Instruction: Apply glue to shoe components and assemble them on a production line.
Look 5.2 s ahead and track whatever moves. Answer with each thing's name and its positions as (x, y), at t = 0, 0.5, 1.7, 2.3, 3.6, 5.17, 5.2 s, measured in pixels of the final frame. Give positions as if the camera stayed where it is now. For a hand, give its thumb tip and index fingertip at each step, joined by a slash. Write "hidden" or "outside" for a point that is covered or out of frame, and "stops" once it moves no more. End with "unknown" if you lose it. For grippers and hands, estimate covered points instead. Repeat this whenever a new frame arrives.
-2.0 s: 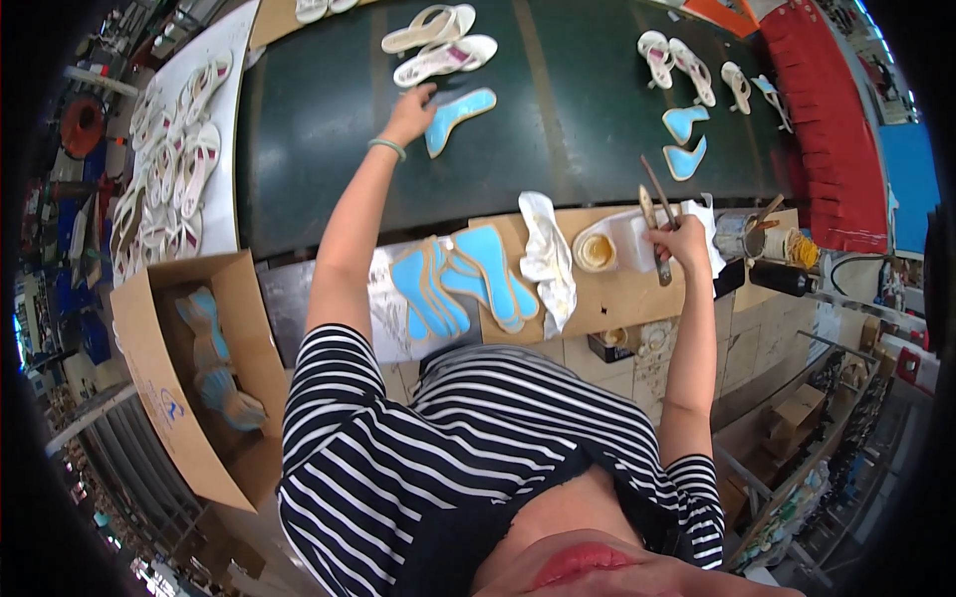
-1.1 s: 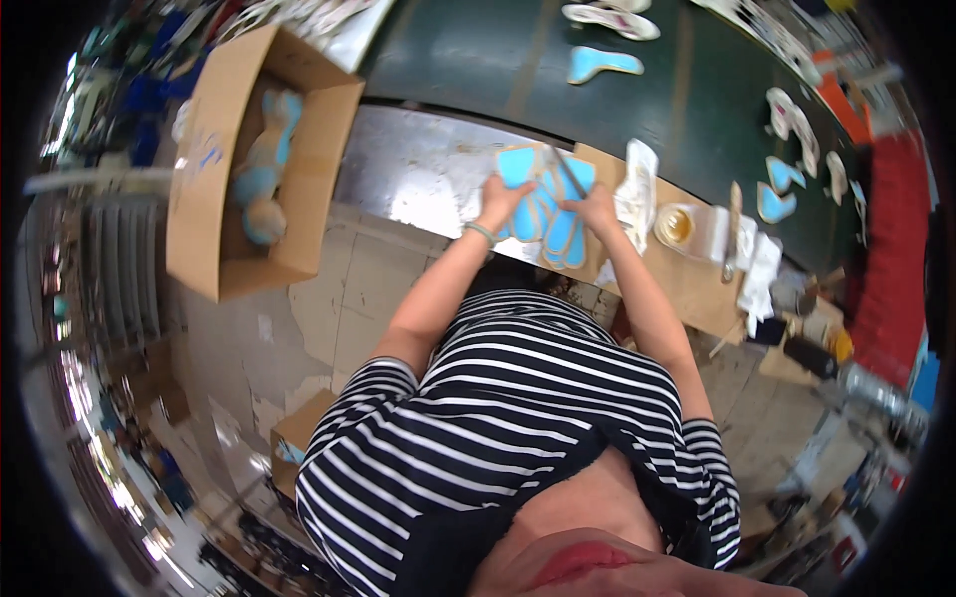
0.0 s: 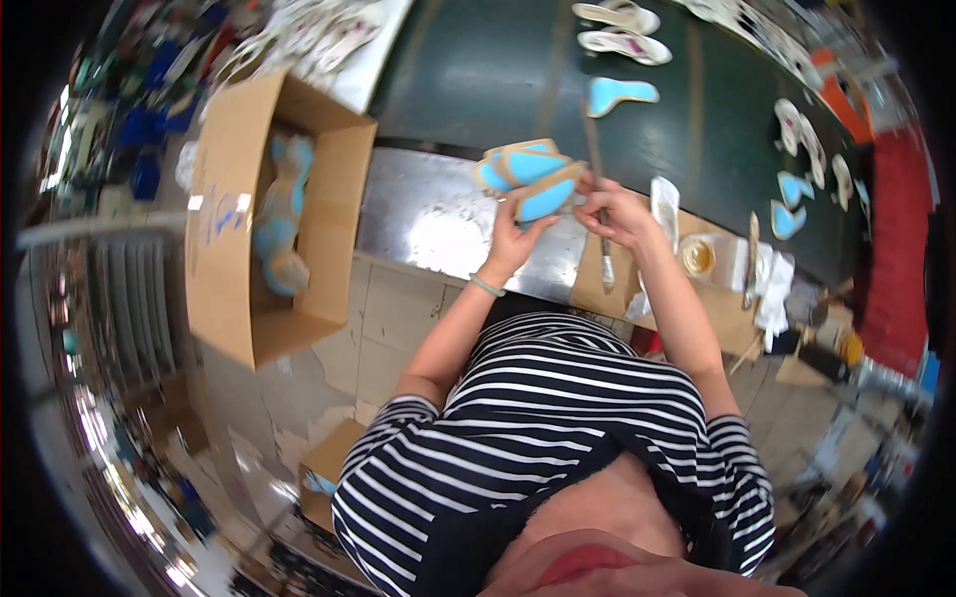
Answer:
long thin glue brush: (599, 201) (642, 192) (873, 343) (860, 349) (761, 267) (399, 77) (410, 65)
stack of blue insoles: (530, 179) (538, 162) (614, 193) (609, 213) (629, 311) (326, 326) (329, 316)
large cardboard box of insoles: (276, 216) (276, 216) (276, 216) (276, 216) (276, 216) (288, 247) (292, 249)
left hand: (555, 222)/(539, 191) (533, 159)/(519, 137) (600, 185)/(600, 161) (595, 208)/(589, 177) (600, 347)/(620, 280) (356, 332)/(317, 307) (356, 324)/(315, 296)
right hand: (588, 210)/(566, 180) (633, 215)/(619, 184) (860, 345)/(860, 348) (848, 366)/(849, 365) (759, 255)/(739, 252) (352, 99)/(350, 98) (360, 95)/(358, 94)

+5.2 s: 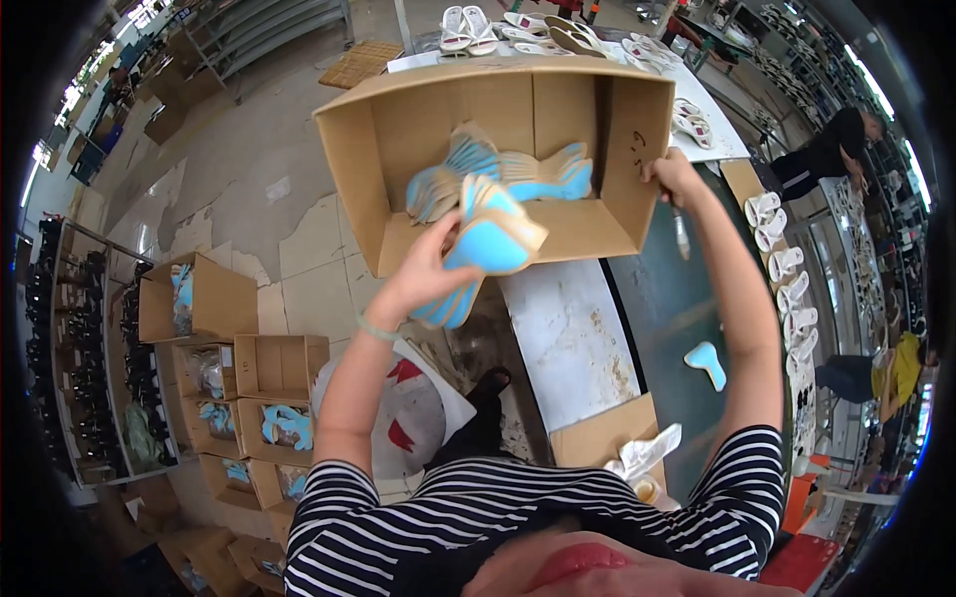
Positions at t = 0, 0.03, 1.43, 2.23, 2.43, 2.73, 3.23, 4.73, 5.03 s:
long thin glue brush: (675, 206) (692, 213) (324, 263) (336, 467) (326, 457) (308, 449) (311, 459) (233, 409) (187, 412)
large cardboard box of insoles: (500, 164) (508, 169) (360, 402) (240, 544) (233, 544) (231, 529) (236, 518) stops
left hand: (480, 278)/(477, 224) (491, 275)/(493, 219) (377, 525)/(363, 499) (253, 562)/(257, 560) (238, 560)/(242, 558) (244, 552)/(248, 544) (292, 525)/(294, 526) (307, 514)/(310, 516) (311, 513)/(313, 515)
right hand: (643, 174)/(641, 170) (654, 181)/(651, 178) (321, 300)/(324, 271) (341, 476)/(347, 475) (333, 467)/(338, 466) (312, 459)/(316, 457) (313, 467)/(320, 465) (233, 419)/(235, 418) (190, 422)/(189, 422)

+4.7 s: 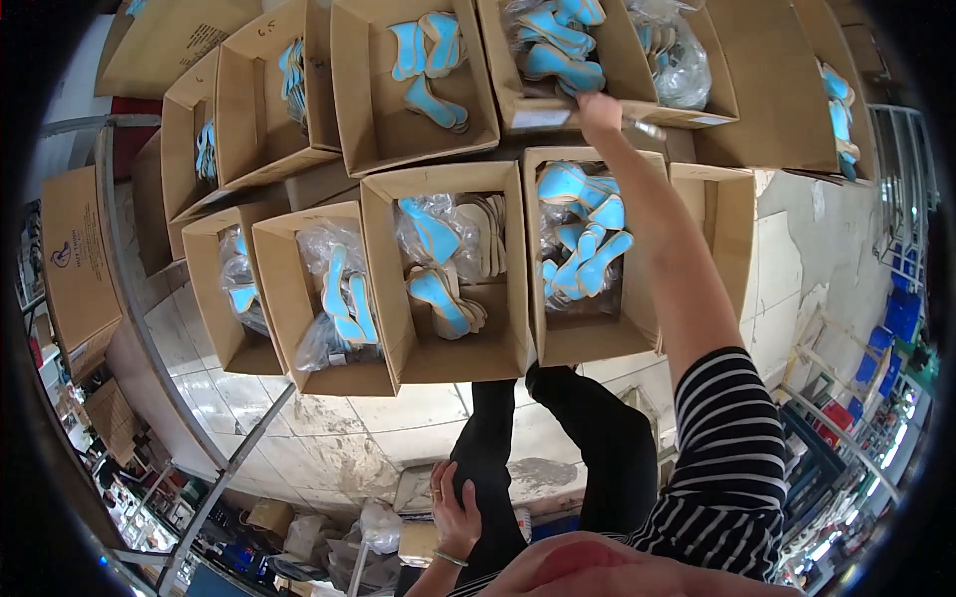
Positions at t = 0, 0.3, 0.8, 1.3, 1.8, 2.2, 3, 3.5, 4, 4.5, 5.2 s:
long thin glue brush: (612, 113) (694, 31) hidden outside outside outside outside outside outside outside outside
labelled cardboard box of insoles: (565, 57) (614, 41) (832, 492) outside outside (764, 588) (772, 578) stops
right hand: (582, 103)/(582, 104) (656, 22)/(648, 12) unknown

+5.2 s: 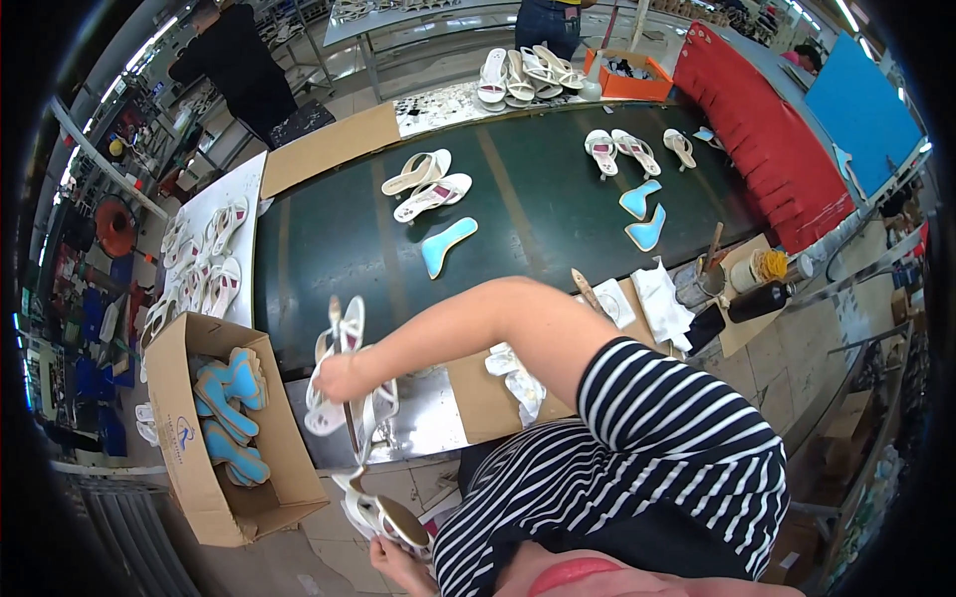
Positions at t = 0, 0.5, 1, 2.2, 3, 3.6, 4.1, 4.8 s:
long thin glue brush: (344, 381) (339, 410) (330, 402) (350, 392) (402, 351) (382, 365) (431, 302) (530, 134)
pair of white sandals: (381, 522) (395, 554) (374, 539) (410, 550) (417, 512) (391, 521) (302, 416) (306, 419)
white heeled sandal: (391, 515) (409, 548) (389, 538) (404, 534) (429, 390) (418, 404) stops
bunch of three white sandals: (351, 381) (349, 429) (346, 429) (350, 416) stops
left hand: (386, 538)/(387, 535) (420, 575)/(421, 569) (382, 529)/(386, 523) (395, 552)/(399, 545) (384, 514)/(399, 514) (390, 516)/(387, 518) (322, 424)/(314, 422) (343, 410)/(316, 395)
right hand: (347, 394)/(344, 391) (348, 429)/(345, 426) (342, 425)/(340, 420) (355, 408)/(345, 398) (439, 368)/(416, 380) (386, 369)/(382, 373) (439, 308)/(433, 313) (518, 128)/(511, 129)

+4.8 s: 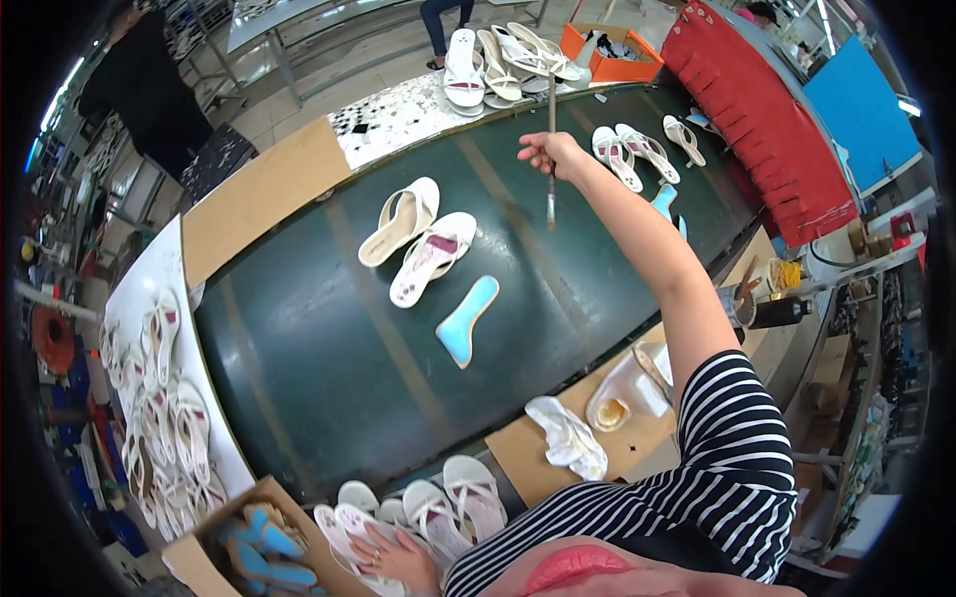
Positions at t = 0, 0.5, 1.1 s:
long thin glue brush: (551, 149) (559, 127) (556, 136)
right hand: (535, 142)/(523, 142) (547, 114)/(538, 114) (544, 123)/(534, 124)

